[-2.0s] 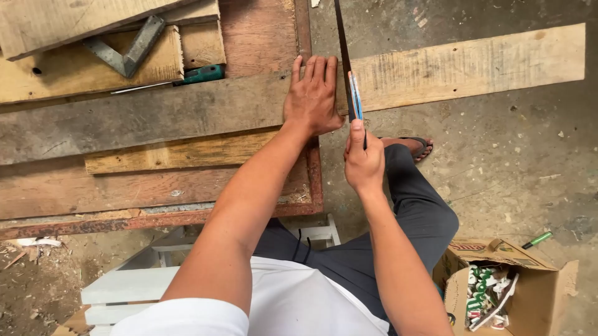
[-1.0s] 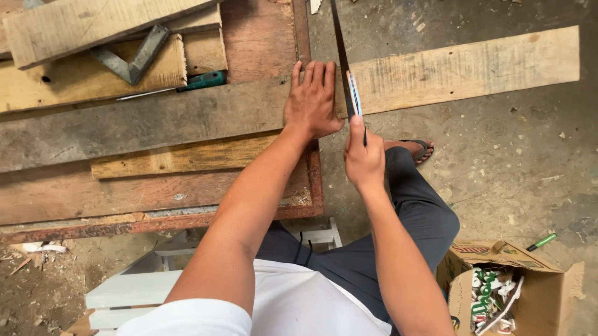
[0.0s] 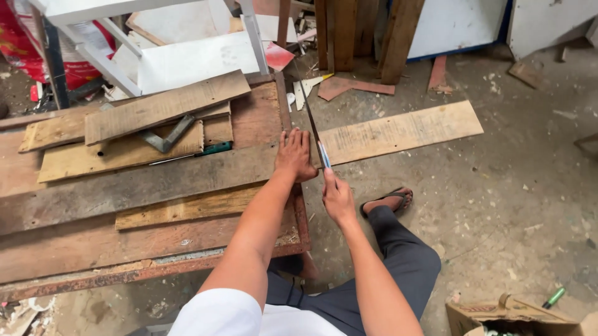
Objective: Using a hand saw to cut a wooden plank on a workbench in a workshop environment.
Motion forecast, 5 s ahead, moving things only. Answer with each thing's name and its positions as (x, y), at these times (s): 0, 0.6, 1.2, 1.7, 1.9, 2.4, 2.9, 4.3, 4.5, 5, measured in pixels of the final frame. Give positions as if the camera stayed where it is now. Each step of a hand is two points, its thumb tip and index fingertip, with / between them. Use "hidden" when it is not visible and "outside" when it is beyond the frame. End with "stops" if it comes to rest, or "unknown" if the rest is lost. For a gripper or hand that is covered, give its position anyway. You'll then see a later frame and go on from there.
hand saw with blue and orange handle: (318, 140) (346, 234) (321, 157) (338, 214) (319, 148) (318, 142) (408, 226) (334, 199) stops
right hand: (327, 169)/(324, 198) (364, 284)/(361, 310) (334, 193)/(331, 223) (354, 262)/(350, 290) (332, 182)/(329, 208) (329, 174)/(326, 202) (427, 291)/(404, 306) (352, 242)/(345, 269) (351, 244)/(344, 270) (351, 250)/(343, 267)

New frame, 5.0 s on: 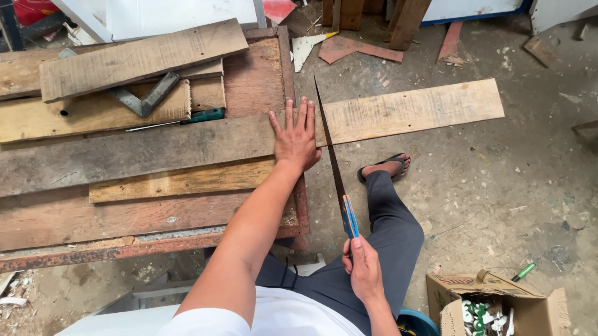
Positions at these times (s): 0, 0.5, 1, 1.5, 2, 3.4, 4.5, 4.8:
hand saw with blue and orange handle: (340, 185) (338, 185) (328, 123) (344, 205) (326, 117) (330, 124) (339, 193) (327, 119)
right hand: (355, 239)/(345, 255) (351, 239)/(347, 262) (339, 162)/(332, 191) (362, 259)/(352, 286) (335, 154)/(333, 187) (336, 164)/(335, 192) (350, 240)/(346, 267) (336, 157)/(334, 187)

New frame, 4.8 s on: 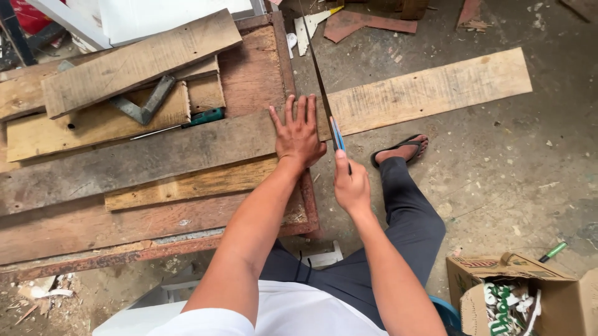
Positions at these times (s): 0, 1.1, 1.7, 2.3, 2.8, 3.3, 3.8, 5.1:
hand saw with blue and orange handle: (329, 112) (319, 96) (339, 161) (318, 106) (350, 195) (327, 121) (344, 175) (343, 182)
right hand: (340, 152)/(340, 183) (333, 119)/(326, 146) (364, 225)/(352, 245) (338, 146)/(336, 174) (372, 264)/(361, 279) (345, 170)/(340, 191) (365, 230)/(355, 254) (356, 232)/(354, 257)

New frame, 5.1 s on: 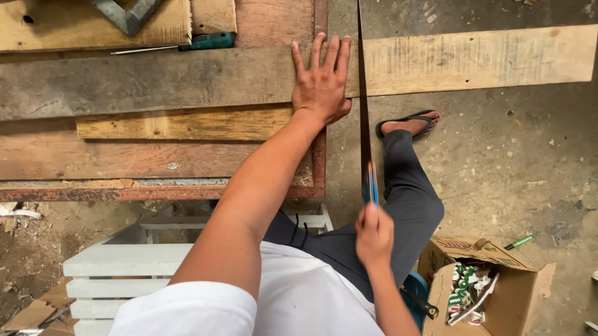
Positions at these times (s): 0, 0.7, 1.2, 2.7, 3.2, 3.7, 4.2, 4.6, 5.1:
hand saw with blue and orange handle: (366, 149) (365, 103) (364, 91) (368, 44) (376, 184) (365, 41) (372, 167) (368, 102) (369, 49)
left hand: (350, 102)/(347, 38) (350, 99)/(347, 37) (351, 95)/(346, 38) (356, 95)/(347, 37) (351, 99)/(346, 37) (354, 94)/(347, 39) (349, 100)/(346, 38) (351, 95)/(347, 37) (369, 96)/(347, 37)
right hand: (371, 205)/(362, 230) (368, 154)/(360, 182) (368, 137)/(361, 167) (391, 85)/(368, 101) (397, 272)/(372, 280) (379, 86)/(365, 122) (387, 251)/(366, 259) (384, 174)/(366, 192) (381, 85)/(361, 111)

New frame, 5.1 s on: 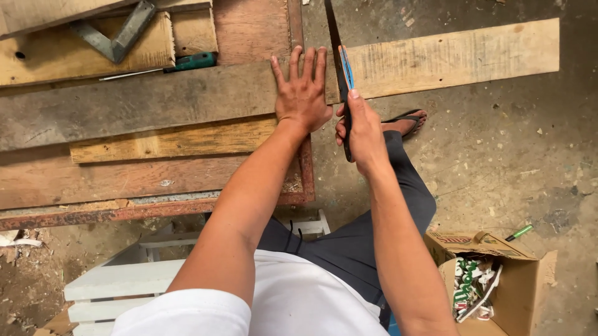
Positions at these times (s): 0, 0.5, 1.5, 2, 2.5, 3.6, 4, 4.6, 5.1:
hand saw with blue and orange handle: (339, 58) (364, 205) (363, 201) (337, 55) (357, 188) (360, 195) (341, 89) (351, 165) (347, 134)
left hand: (349, 102)/(323, 48) (329, 103)/(322, 49) (334, 108)/(322, 49) (333, 103)/(321, 50) (331, 105)/(322, 50) (334, 109)/(321, 50) (334, 106)/(322, 49) stops
right hand: (354, 91)/(338, 116) (386, 268)/(370, 286) (383, 262)/(368, 281) (346, 86)/(344, 125) (371, 250)/(363, 273) (377, 250)/(362, 275) (352, 134)/(344, 166) (362, 216)/(352, 240) (359, 187)/(347, 214)

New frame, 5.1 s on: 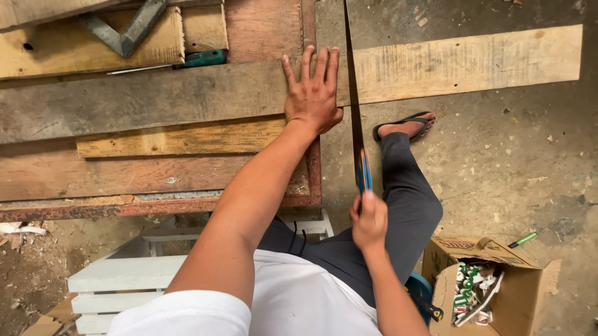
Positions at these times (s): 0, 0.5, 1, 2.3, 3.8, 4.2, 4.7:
hand saw with blue and orange handle: (358, 138) (355, 71) (371, 200) (378, 194) (355, 54) (374, 199) (356, 54)
right hand: (368, 193)/(355, 219) (367, 110)/(354, 150) (391, 262)/(375, 294) (406, 279)/(382, 282) (367, 104)/(354, 133) (398, 281)/(369, 286) (371, 106)/(354, 136)

